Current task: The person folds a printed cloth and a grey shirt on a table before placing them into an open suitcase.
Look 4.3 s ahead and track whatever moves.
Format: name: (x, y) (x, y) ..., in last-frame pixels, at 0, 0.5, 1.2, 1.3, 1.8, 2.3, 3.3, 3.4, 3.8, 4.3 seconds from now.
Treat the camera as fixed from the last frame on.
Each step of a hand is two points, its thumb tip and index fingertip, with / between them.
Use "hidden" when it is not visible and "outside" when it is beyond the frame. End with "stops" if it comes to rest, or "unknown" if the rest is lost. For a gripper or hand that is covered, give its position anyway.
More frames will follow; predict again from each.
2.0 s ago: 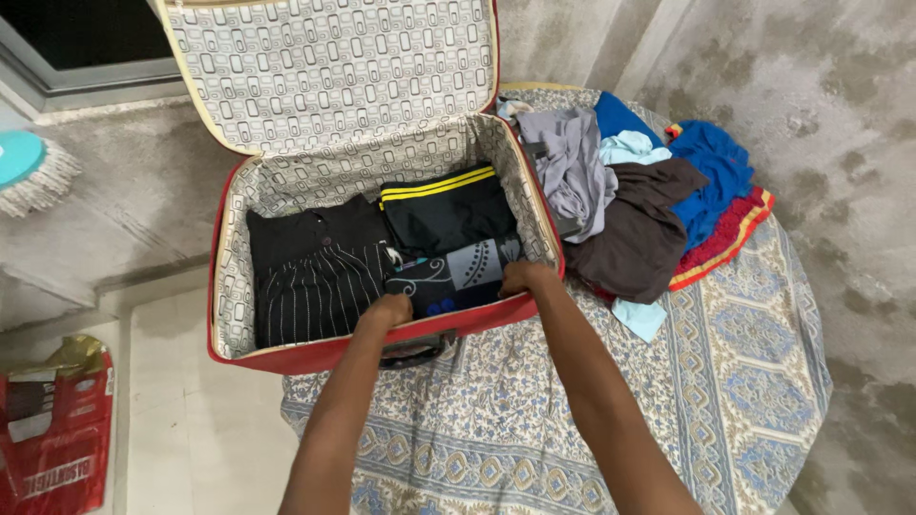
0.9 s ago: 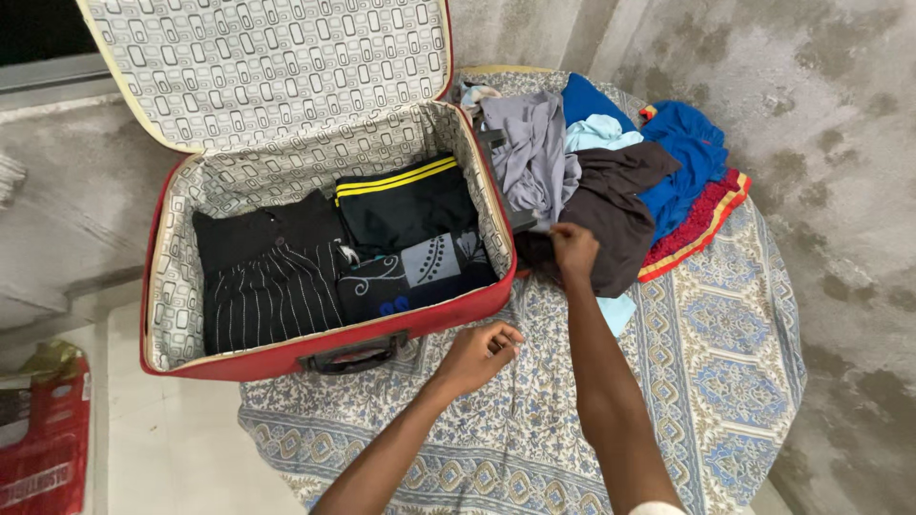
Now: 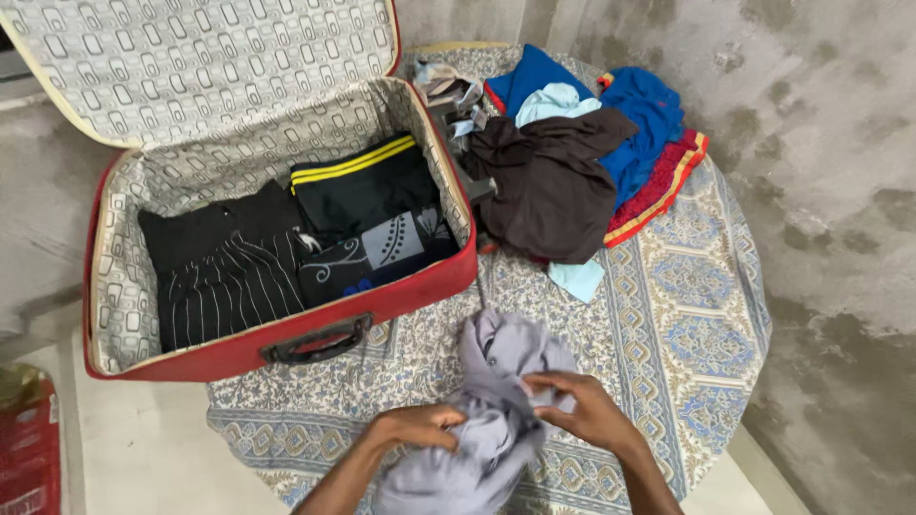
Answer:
grey embroidered shirt: (484, 415) (469, 452) (468, 497) (468, 500) outside outside outside outside outside outside
left hand: (456, 450)/(464, 443) (409, 464)/(427, 433) (404, 381)/(403, 343) (396, 353)/(390, 347) (328, 311)/(310, 304) (487, 456)/(480, 415) (462, 453)/(461, 434) (459, 451)/(457, 436) (461, 470)/(453, 455) (361, 413)/(357, 408)
right hand: (535, 418)/(526, 386) (486, 440)/(490, 423) (528, 389)/(520, 378) (537, 399)/(528, 390) (635, 335)/(638, 320) (503, 425)/(493, 399) (529, 432)/(530, 420) (528, 423)/(530, 403) (532, 414)/(534, 404) (561, 378)/(562, 376)

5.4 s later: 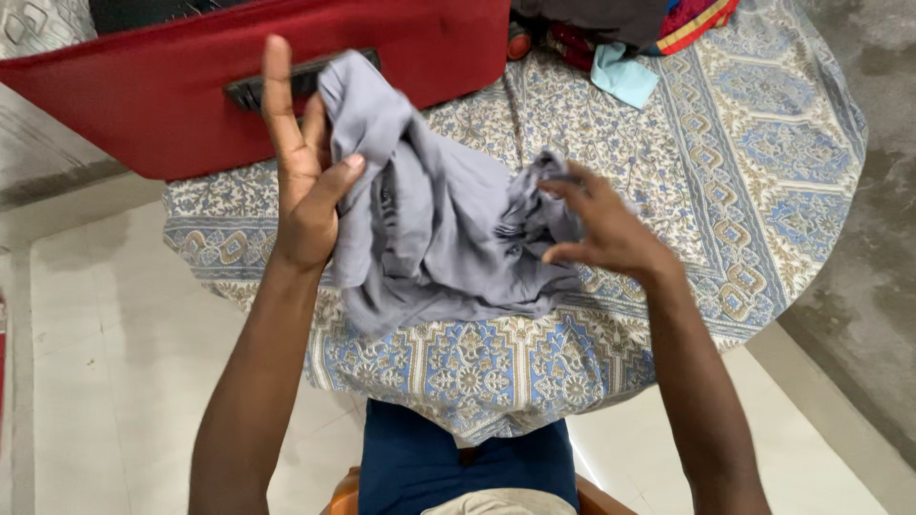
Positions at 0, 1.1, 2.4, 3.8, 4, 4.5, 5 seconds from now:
grey embroidered shirt: (437, 222) (471, 214) (497, 225) (491, 234) (504, 225) (518, 230) (503, 242)
left hand: (361, 170)/(272, 56) (411, 243)/(399, 190) (458, 286)/(473, 253) (450, 278)/(445, 266) (456, 256)/(450, 259) (447, 315)/(430, 285) (370, 196)/(356, 169)
right hand: (540, 258)/(539, 185) (525, 240)/(517, 197) (662, 142)/(657, 150) (509, 261)/(484, 213) (479, 266)/(469, 243) (561, 163)/(556, 188) (517, 211)/(530, 174)

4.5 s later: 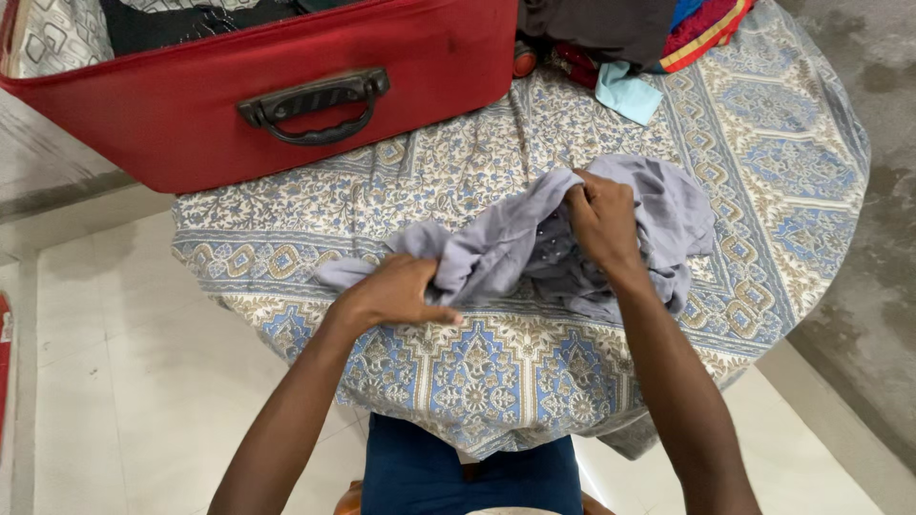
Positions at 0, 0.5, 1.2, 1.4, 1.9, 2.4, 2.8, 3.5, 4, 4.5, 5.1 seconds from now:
grey embroidered shirt: (527, 240) (512, 252) (521, 225) (523, 229) (529, 232) (528, 198) (515, 211) (513, 238) (518, 245) (506, 230) (512, 212)
left hand: (455, 325)/(437, 294) (380, 205)/(367, 178) (442, 309)/(427, 311) (443, 286)/(414, 290) (459, 226)/(440, 208) (439, 175)/(413, 144) (474, 270)/(472, 206) (466, 249)/(453, 202) (472, 256)/(452, 202) (417, 223)/(388, 208) (422, 180)/(400, 135)
right hand: (571, 174)/(566, 199) (526, 222)/(540, 185) (531, 190)/(555, 115) (555, 221)/(568, 159) (686, 200)/(700, 198) (642, 174)/(688, 103) (542, 238)/(541, 222) (531, 263)/(530, 232) (480, 226)/(491, 211) (487, 212)/(496, 168) (463, 266)/(468, 249)

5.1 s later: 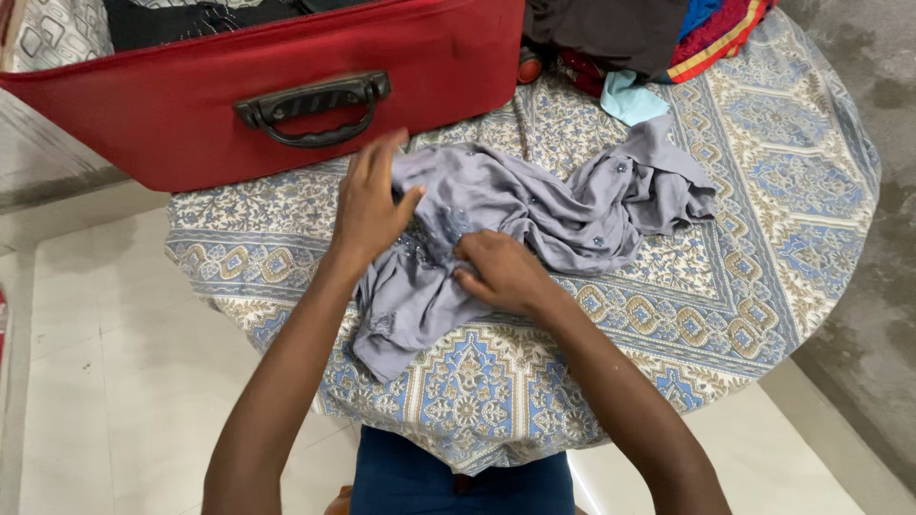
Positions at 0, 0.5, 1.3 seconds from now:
grey embroidered shirt: (512, 222) (506, 225) (491, 220)
left hand: (422, 187)/(400, 142) (411, 277)/(395, 260) (432, 316)/(422, 277)
right hand: (461, 275)/(467, 258) (469, 265)/(479, 241) (485, 227)/(505, 192)

